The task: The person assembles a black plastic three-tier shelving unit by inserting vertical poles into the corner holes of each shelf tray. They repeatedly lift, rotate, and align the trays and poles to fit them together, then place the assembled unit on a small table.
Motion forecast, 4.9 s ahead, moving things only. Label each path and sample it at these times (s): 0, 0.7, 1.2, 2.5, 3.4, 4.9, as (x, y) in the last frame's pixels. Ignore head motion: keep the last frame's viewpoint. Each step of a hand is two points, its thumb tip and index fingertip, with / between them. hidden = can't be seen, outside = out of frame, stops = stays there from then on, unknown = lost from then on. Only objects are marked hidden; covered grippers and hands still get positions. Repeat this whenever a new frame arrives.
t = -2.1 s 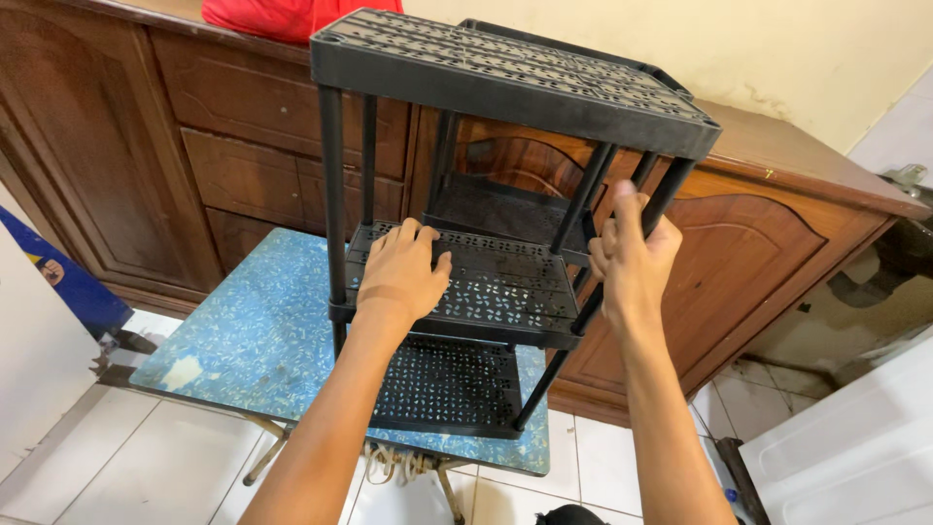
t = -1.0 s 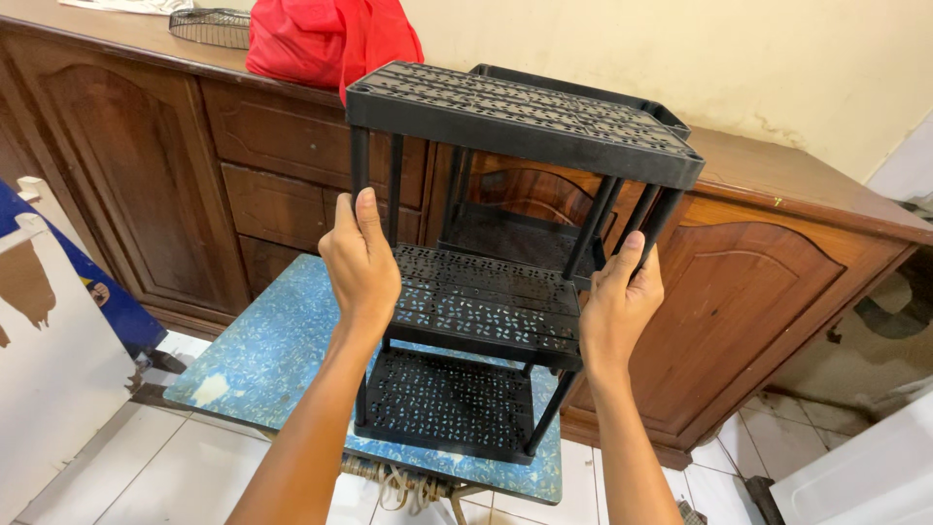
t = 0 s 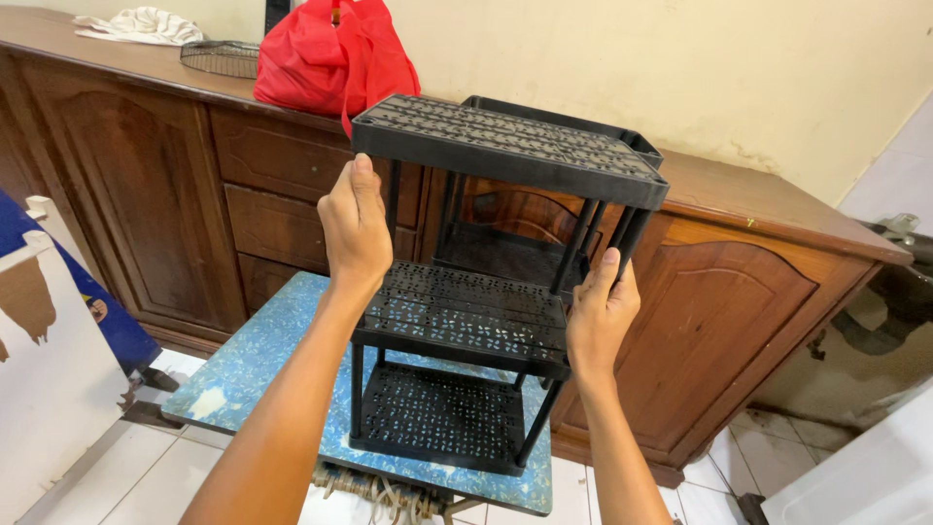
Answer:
left hand: (361, 159)/(381, 196) (372, 159)/(389, 191) (373, 186)/(385, 212) (455, 291)/(449, 269) (455, 290)/(443, 268) (459, 250)/(440, 232)
right hand: (615, 253)/(595, 284) (617, 221)/(620, 260) (613, 229)/(613, 268) (595, 277)/(609, 279) (477, 299)/(497, 273) (496, 288)/(500, 286)

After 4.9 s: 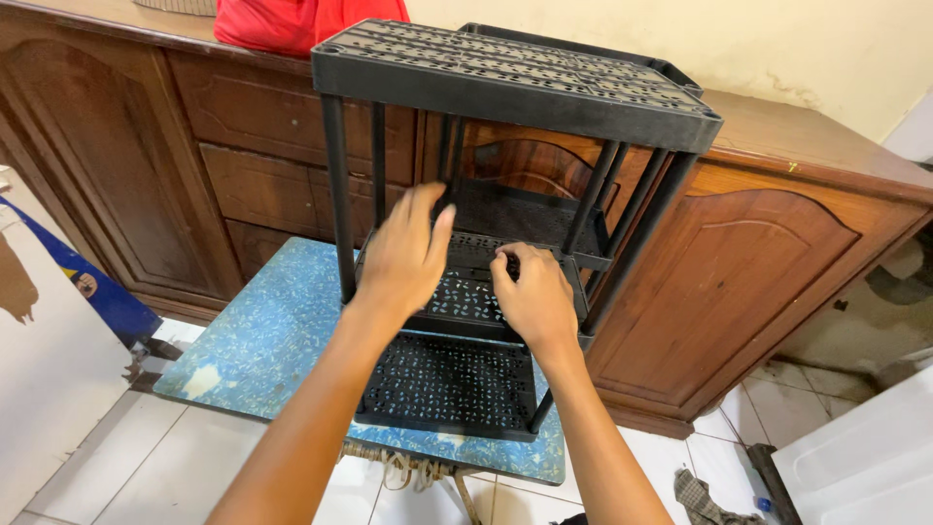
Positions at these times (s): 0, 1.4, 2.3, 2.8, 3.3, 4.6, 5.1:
black plastic three-tier shelving unit: (469, 280) (471, 283) (480, 282) (478, 269) (472, 258) (471, 258) (482, 264)
left hand: (456, 215)/(434, 194) (456, 245)/(444, 225) (448, 256)/(433, 236) (532, 267)/(533, 250) outside (474, 74)/(445, 48) outside
right hand: (501, 258)/(505, 254) (482, 273)/(515, 239) (544, 225)/(528, 217) (577, 53)/(601, 76) (567, 73)/(598, 69) (566, 93)/(595, 63) (575, 99)/(587, 66)

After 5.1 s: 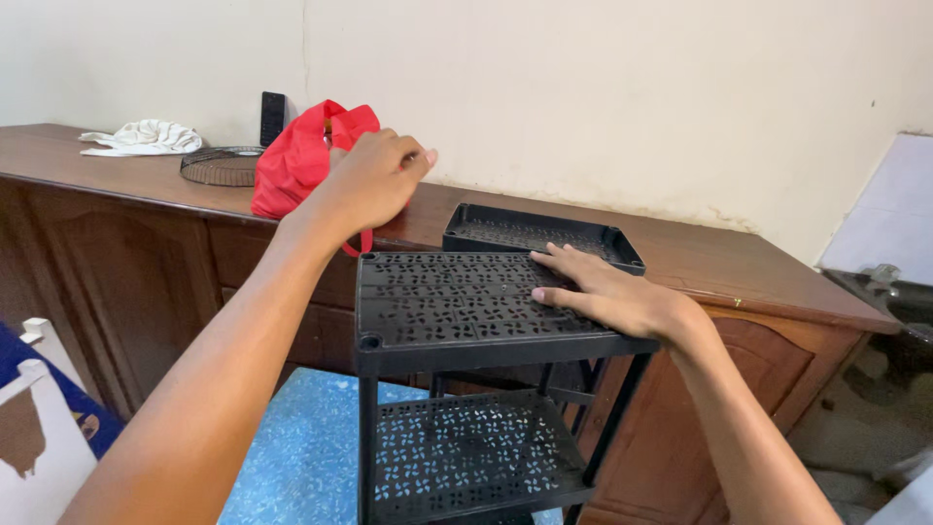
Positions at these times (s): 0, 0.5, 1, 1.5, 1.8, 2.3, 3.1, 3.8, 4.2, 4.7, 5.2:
black plastic three-tier shelving unit: (474, 423) (474, 420) (468, 424) (471, 425) (466, 435) (457, 436) (455, 421) (448, 429) (448, 447) (449, 447) (453, 455)
left hand: (427, 162)/(417, 176) (431, 208)/(408, 223) (440, 226)/(424, 253) (430, 180)/(426, 188) (437, 217)/(422, 228) (526, 239)/(511, 235) (507, 268)/(490, 250) (495, 262)/(477, 249) (429, 177)/(424, 183) (311, 354)/(350, 372) (323, 361)/(349, 383)

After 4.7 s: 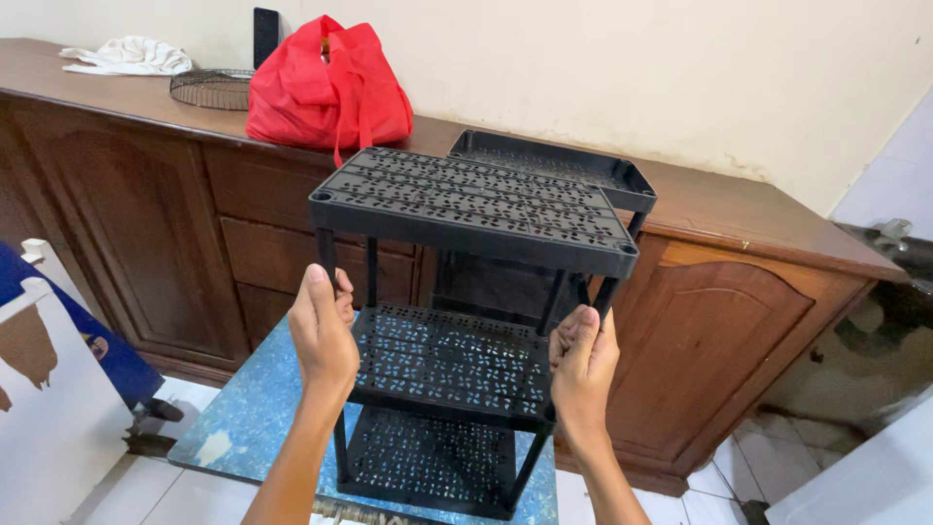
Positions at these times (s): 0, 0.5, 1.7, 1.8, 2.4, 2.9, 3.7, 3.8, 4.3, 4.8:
black plastic three-tier shelving unit: (449, 362) (452, 370) (455, 362) (452, 362) (460, 364) (458, 367) (453, 369) (453, 370) (454, 367) (475, 370)
left hand: (311, 265)/(350, 288) (323, 274)/(350, 299) (347, 270)/(339, 257) (346, 270)/(338, 257) (348, 285)/(364, 307) (355, 315)/(359, 327) (363, 364)/(366, 353) (363, 365)/(367, 352) (360, 368)/(346, 351) (472, 434)/(471, 379)
right hand: (593, 309)/(574, 332) (594, 309)/(577, 332) (602, 313)/(575, 322) (592, 327)/(565, 342) (584, 335)/(568, 361) (575, 352)/(560, 371) (561, 376)/(544, 381) (561, 376)/(544, 380) (541, 432)/(533, 420) (572, 414)/(564, 389)

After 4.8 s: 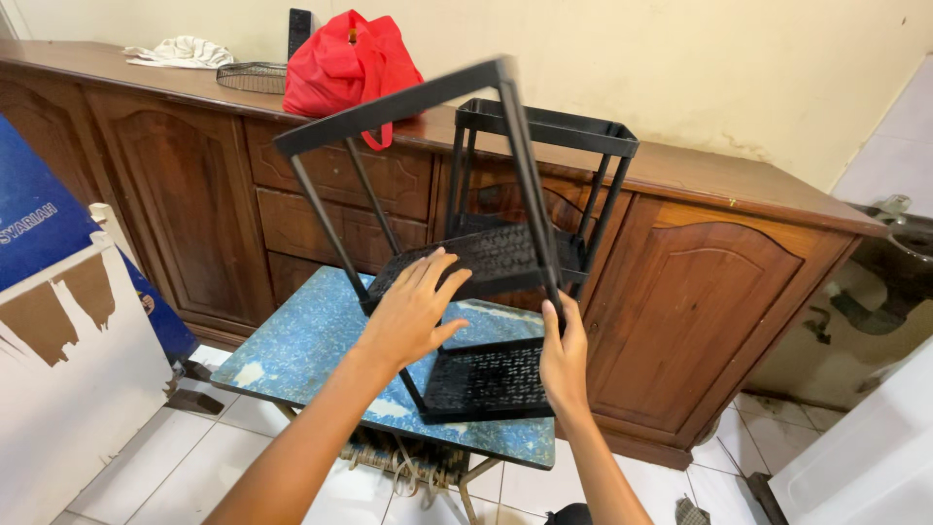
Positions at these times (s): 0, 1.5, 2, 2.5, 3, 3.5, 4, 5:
black plastic three-tier shelving unit: (466, 267) (378, 264) (406, 278) (423, 278) (432, 279) (449, 285) (449, 283) (437, 281)
left hand: (463, 317)/(462, 268) (356, 272)/(358, 276) (400, 290)/(398, 310) (350, 272)/(318, 264) (350, 281)/(326, 261) (439, 237)/(436, 238) (433, 271)/(423, 261) (413, 252)/(410, 255)
right hand: (549, 305)/(545, 292) (512, 272)/(557, 217) (486, 287)/(486, 277) (499, 287)/(499, 287) (521, 285)/(514, 298) (527, 289)/(519, 299) (531, 289)/(523, 294) (446, 275)/(458, 278)

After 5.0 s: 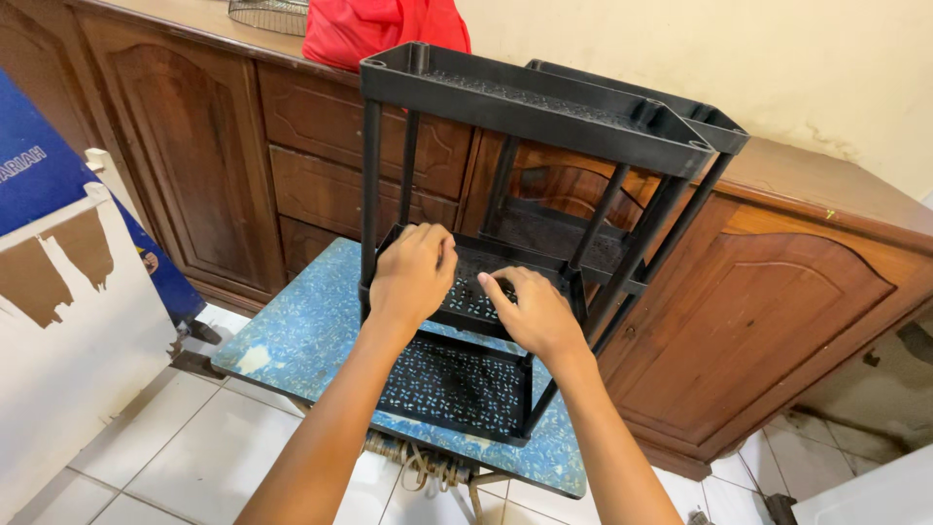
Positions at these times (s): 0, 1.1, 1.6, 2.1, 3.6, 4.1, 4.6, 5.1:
black plastic three-tier shelving unit: (474, 284) (466, 279) (467, 280) (464, 280) (359, 241) (356, 230) stops
left hand: (449, 248)/(443, 250) (371, 137)/(382, 167) (368, 139)/(382, 170) (361, 137)/(371, 166) (257, 183)/(310, 196) (290, 147)/(235, 99) (533, 138)/(566, 74) (507, 153)/(551, 88)
right hand: (486, 280)/(497, 280) (473, 300)/(484, 291) (474, 297)/(484, 291) (485, 310)/(484, 300) (369, 300)/(396, 259) (411, 256)/(426, 207) (641, 161)/(658, 108) (684, 183)/(676, 111)

